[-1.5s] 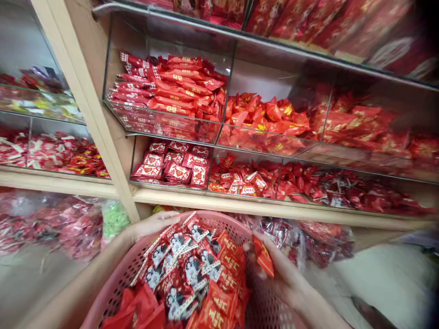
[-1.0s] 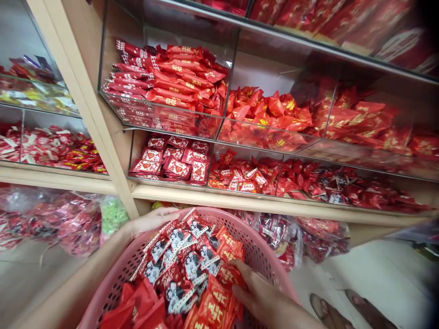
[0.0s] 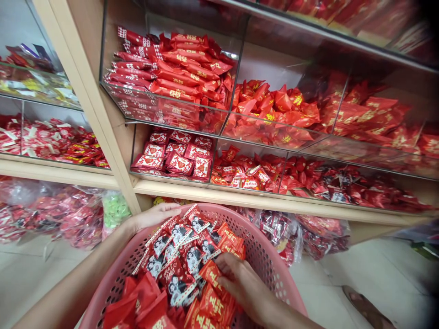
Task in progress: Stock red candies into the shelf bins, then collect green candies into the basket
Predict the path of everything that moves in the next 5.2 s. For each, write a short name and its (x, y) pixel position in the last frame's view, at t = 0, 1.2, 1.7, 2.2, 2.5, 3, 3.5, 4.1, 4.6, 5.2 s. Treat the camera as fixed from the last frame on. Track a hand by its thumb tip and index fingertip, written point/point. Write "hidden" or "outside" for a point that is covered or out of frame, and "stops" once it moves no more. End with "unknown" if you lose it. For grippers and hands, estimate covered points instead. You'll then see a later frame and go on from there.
pink plastic basket of candies: (195, 276) (197, 259) (198, 257) (199, 256) (198, 256) (197, 256) (198, 256) (196, 273) (196, 280) (196, 279)
red candy packet with gold lettering: hidden hidden hidden hidden hidden (223, 173) (233, 167) (226, 224) (231, 243) (227, 253)
right hand: (223, 281)/(217, 274) (223, 183)/(219, 180) (234, 160)/(233, 160) (221, 167)/(222, 173) (223, 177)/(222, 173) (221, 175)/(225, 176) (238, 164)/(236, 172) (232, 222)/(228, 219) (229, 252)/(229, 240) (227, 264)/(228, 254)

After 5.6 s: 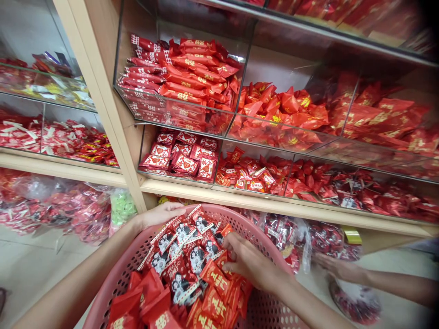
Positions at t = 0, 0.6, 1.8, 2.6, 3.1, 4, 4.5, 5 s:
pink plastic basket of candies: (198, 278) (196, 264) (201, 252) (199, 256) (195, 267) (197, 277) (197, 277) (197, 283)
red candy packet with gold lettering: hidden hidden hidden (241, 186) (245, 224) (220, 265) (210, 259) (214, 275)
right hand: (230, 266)/(227, 253) (226, 249)/(232, 251) (233, 153)/(233, 155) (241, 178)/(240, 182) (246, 208)/(235, 213) (230, 273)/(217, 255) (214, 266)/(212, 267) (216, 304)/(222, 291)

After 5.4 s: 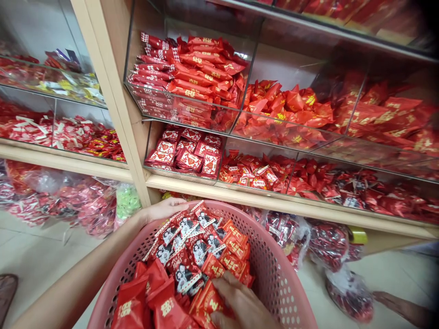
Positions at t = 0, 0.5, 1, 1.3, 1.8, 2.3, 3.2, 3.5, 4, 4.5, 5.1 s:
pink plastic basket of candies: (200, 275) (200, 274) (201, 275) (199, 275) (199, 275) (199, 272) (199, 268) (199, 268) (201, 255) (202, 244) (201, 241)
right hand: (219, 320)/(210, 284) (211, 291)/(210, 276) unknown

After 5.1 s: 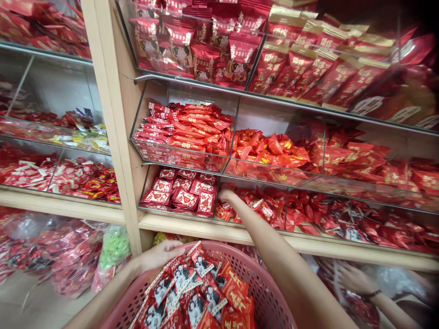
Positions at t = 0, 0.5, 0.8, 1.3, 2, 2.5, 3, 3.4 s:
pink plastic basket of candies: (199, 299) (202, 295) (203, 298) (200, 306) (197, 323) (198, 328) (190, 325) (179, 320)
red candy packet with gold lettering: hidden hidden (228, 202) (227, 207) (236, 215) (241, 285) (225, 290) (212, 292)
left hand: (187, 250)/(192, 255) (188, 250)/(192, 254) (187, 249)/(192, 256) (186, 251)/(192, 255) (186, 252)/(190, 256) (188, 253)/(191, 258) (178, 253)/(185, 254) (160, 257)/(170, 256)
right hand: (214, 197)/(214, 193) (223, 189)/(222, 186) (228, 209)/(227, 201) (228, 210)/(226, 204) (246, 220)/(244, 212) (240, 267)/(240, 275) (223, 280)/(217, 271) (264, 294)/(258, 272)

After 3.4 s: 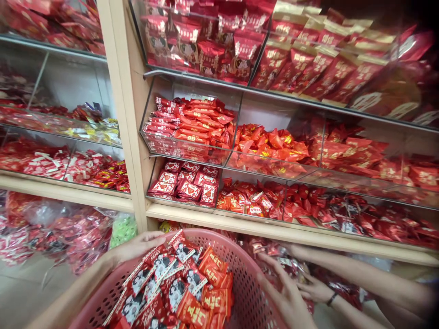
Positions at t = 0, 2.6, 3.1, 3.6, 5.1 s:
pink plastic basket of candies: (184, 292) (158, 233) (161, 240) (151, 251) (150, 268)
left hand: (166, 239)/(175, 240) (140, 237)/(158, 227) (128, 237)/(150, 227) stops

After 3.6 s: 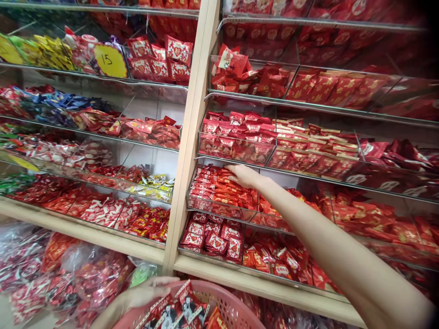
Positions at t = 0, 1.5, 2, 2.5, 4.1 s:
pink plastic basket of candies: (189, 312) outside outside outside outside
left hand: (169, 294)/(182, 281) (170, 293)/(181, 283) (172, 293)/(179, 289) (175, 293)/(175, 301) (178, 295)/(173, 306)
right hand: (228, 177)/(224, 170) (228, 175)/(224, 171) outside outside outside

